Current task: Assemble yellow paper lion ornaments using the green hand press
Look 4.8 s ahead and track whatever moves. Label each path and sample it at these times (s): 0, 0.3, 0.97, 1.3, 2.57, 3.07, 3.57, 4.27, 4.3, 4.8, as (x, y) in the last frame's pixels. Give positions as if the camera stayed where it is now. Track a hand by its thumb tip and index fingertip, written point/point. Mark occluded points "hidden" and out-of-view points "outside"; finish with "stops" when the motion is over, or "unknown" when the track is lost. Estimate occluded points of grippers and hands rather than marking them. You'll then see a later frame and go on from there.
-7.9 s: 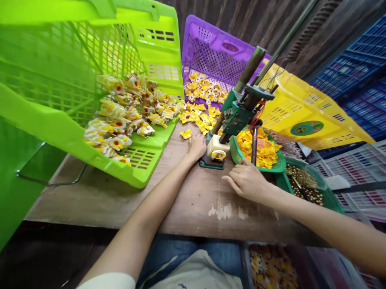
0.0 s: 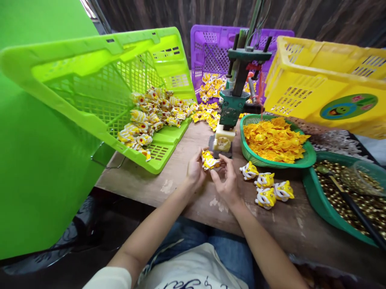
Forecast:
yellow lion face piece: (207, 156) (210, 157) (217, 166) (216, 167) (224, 176) (227, 176) (226, 174) (229, 178) (229, 178) (220, 162)
striped yellow and white lion body: (210, 164) (212, 166) (217, 176) (217, 177) (222, 186) (227, 186) (227, 184) (231, 183) (231, 183) (220, 172)
plain yellow lion head backing: hidden hidden hidden (276, 133) (227, 173) (231, 173) (229, 170) (232, 175) (232, 175) (220, 158)
left hand: (201, 147)/(208, 148) (204, 148)/(214, 149) (212, 155)/(222, 157) (211, 156)/(222, 157) (224, 167)/(229, 166) (228, 174)/(233, 162) (229, 175)/(230, 161) (231, 182)/(232, 167) (231, 182)/(232, 167) (216, 156)/(223, 159)
right hand: (215, 171)/(219, 157) (260, 146)/(256, 143) (264, 148)/(259, 144) (269, 137)/(267, 134) (227, 178)/(230, 171) (230, 180)/(238, 174) (228, 179)/(236, 174) (232, 184)/(235, 177) (232, 184)/(235, 177) (219, 174)/(227, 159)

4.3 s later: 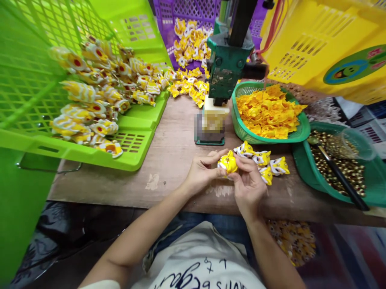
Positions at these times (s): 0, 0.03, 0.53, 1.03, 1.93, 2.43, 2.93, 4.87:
hand press lever: hidden hidden hidden hidden (271, 27) (266, 59) (260, 99) hidden
yellow lion face piece: (226, 165) (226, 165) (213, 148) (212, 127) (209, 126) stops
striped yellow and white lion body: (228, 171) (228, 171) (213, 159) (213, 131) (210, 130) stops
plain yellow lion head backing: (229, 161) (229, 161) (213, 143) hidden hidden hidden hidden hidden
left hand: (229, 171)/(227, 151) (229, 171)/(227, 152) (207, 142)/(215, 143) (211, 126)/(213, 133) (196, 113)/(199, 110) (199, 116)/(202, 110) stops
right hand: (230, 171)/(233, 164) (230, 171)/(233, 164) (213, 162)/(220, 143) (216, 129)/(216, 123) outside unknown

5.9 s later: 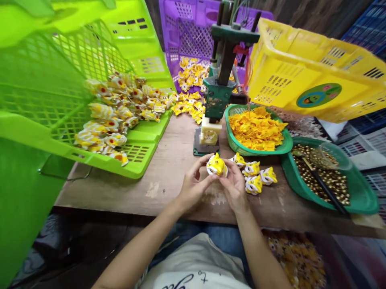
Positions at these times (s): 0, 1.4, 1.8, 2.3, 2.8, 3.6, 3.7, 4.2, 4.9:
yellow lion face piece: (215, 165) (205, 162) (221, 173) (232, 170) (239, 177) stops
striped yellow and white lion body: (220, 171) (205, 176) (221, 183) (233, 175) (239, 182) stops
plain yellow lion head backing: (217, 161) (202, 160) (220, 170) (233, 169) (240, 176) (243, 176) stops
striped yellow and white lion body: hidden hidden hidden hidden hidden (116, 145) (117, 146) (171, 148) (186, 169)
left hand: (218, 175)/(214, 156) (199, 158)/(214, 155) (216, 169)/(220, 161) (237, 178)/(238, 164) (241, 180)/(245, 173) (141, 147)/(137, 140) (140, 149)/(138, 141) (170, 149)/(166, 139) (177, 148)/(188, 150)
right hand: (220, 176)/(221, 161) (218, 189)/(218, 181) (218, 182)/(227, 166) (238, 188)/(243, 176) (257, 189)/(259, 180) (242, 191)/(240, 186) (238, 191)/(235, 187) (225, 188)/(218, 185) (193, 178)/(191, 160)

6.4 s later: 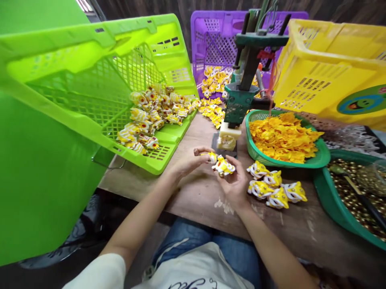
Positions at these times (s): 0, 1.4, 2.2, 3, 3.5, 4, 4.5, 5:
striped yellow and white lion body: (224, 167) (218, 170) (216, 172) (214, 168) (210, 169) (213, 171) (214, 174) (208, 174)
yellow lion face piece: (212, 157) (218, 160) (217, 162) (215, 158) (214, 159) (217, 161) (217, 164) (213, 162)
plain yellow lion head backing: hidden hidden hidden (284, 150) (239, 166) (229, 168) (236, 167) (233, 168)
left hand: (212, 158)/(214, 153) (216, 151)/(224, 154) (217, 153)/(223, 155) (212, 148)/(222, 149) (209, 147)/(225, 150) (212, 150)/(225, 152) (216, 152)/(226, 154) (209, 149)/(223, 152)
right hand: (216, 173)/(224, 157) (219, 174)/(218, 161) (218, 177)/(216, 164) (285, 155)/(284, 151) (244, 163)/(246, 160) (227, 170)/(233, 162) (229, 170)/(236, 161) (227, 171)/(232, 163)

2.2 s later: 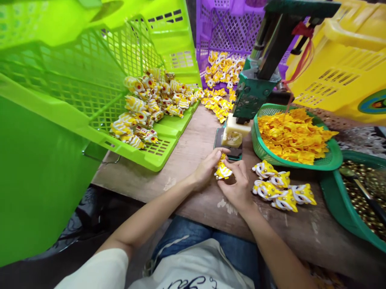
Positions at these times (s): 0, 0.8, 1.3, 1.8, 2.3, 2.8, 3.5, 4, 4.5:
striped yellow and white lion body: (223, 172) (219, 166) (216, 166) (218, 168) (220, 173) (215, 173) (216, 181) (216, 179) (213, 173)
plain yellow lion head backing: hidden (294, 149) (249, 167) (234, 166) (242, 166) (240, 167) (227, 182) stops
left hand: (224, 151)/(229, 152) (217, 145)/(227, 145) (214, 143)/(231, 147) (217, 146)/(231, 149) (223, 149)/(232, 151) (215, 146)/(230, 150) (219, 153)/(228, 155) (220, 151)/(227, 153) (214, 145)/(224, 149)
right hand: (223, 175)/(222, 162) (294, 154)/(294, 149) (256, 163)/(256, 160) (233, 169)/(239, 160) (235, 169)/(242, 159) (234, 170)/(238, 161) (224, 173)/(223, 175) (243, 173)/(241, 180) (232, 212)/(228, 209)

